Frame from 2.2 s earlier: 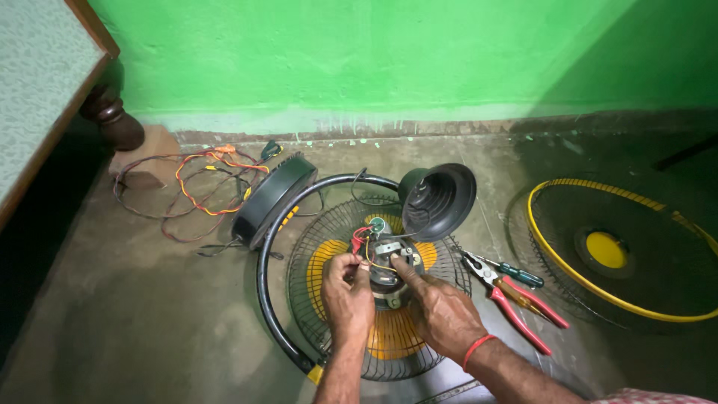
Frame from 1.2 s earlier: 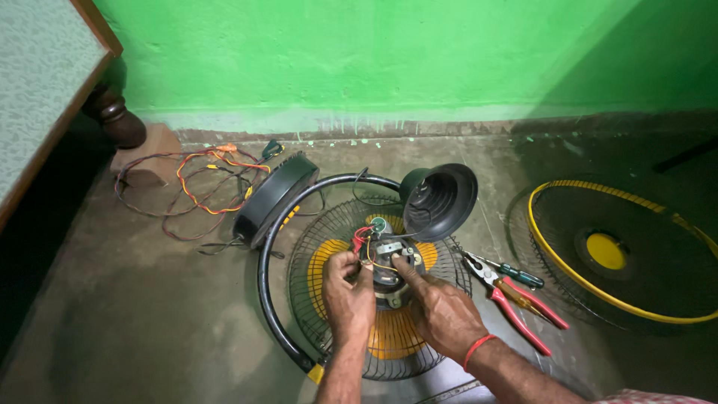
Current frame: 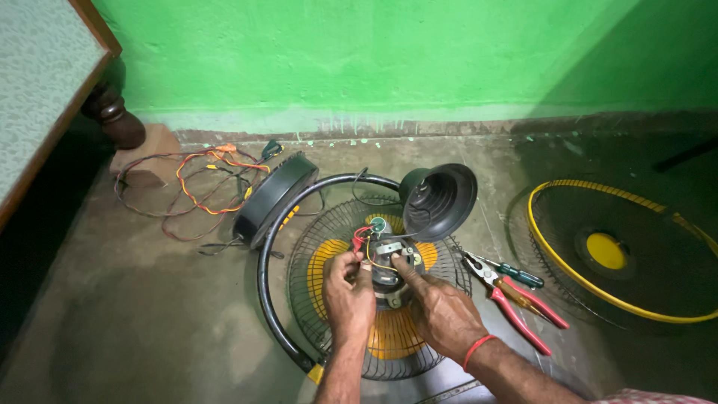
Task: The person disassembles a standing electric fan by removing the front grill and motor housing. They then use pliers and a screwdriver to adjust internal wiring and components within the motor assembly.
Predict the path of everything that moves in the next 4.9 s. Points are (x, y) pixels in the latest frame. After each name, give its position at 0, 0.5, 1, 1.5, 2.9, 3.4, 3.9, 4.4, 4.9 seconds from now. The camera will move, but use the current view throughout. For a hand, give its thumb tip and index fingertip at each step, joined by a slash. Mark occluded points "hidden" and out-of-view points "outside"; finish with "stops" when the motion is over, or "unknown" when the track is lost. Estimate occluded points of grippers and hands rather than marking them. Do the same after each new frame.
right hand: (419, 303)/(399, 257) (415, 304)/(399, 257) (418, 304)/(400, 258) (419, 308)/(401, 256) (411, 249)/(412, 242) (409, 248)/(414, 250) (408, 245)/(413, 244) stops

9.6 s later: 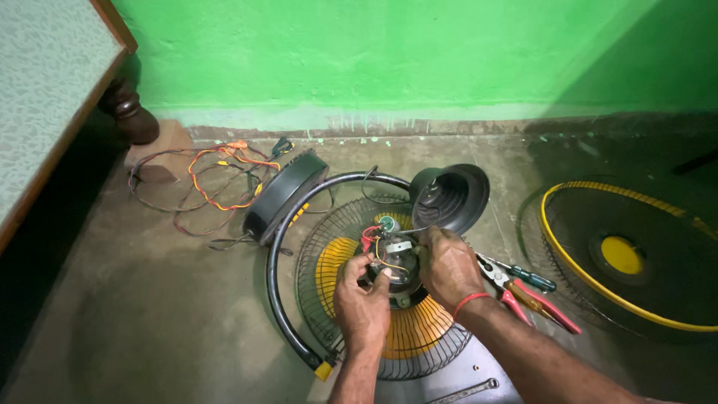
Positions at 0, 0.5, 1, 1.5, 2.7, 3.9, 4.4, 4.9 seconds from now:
left hand: (386, 274)/(371, 258) (386, 274)/(370, 258) (387, 274)/(370, 258) (387, 274)/(371, 259) (377, 275)/(362, 254) (406, 295)/(396, 249) stops

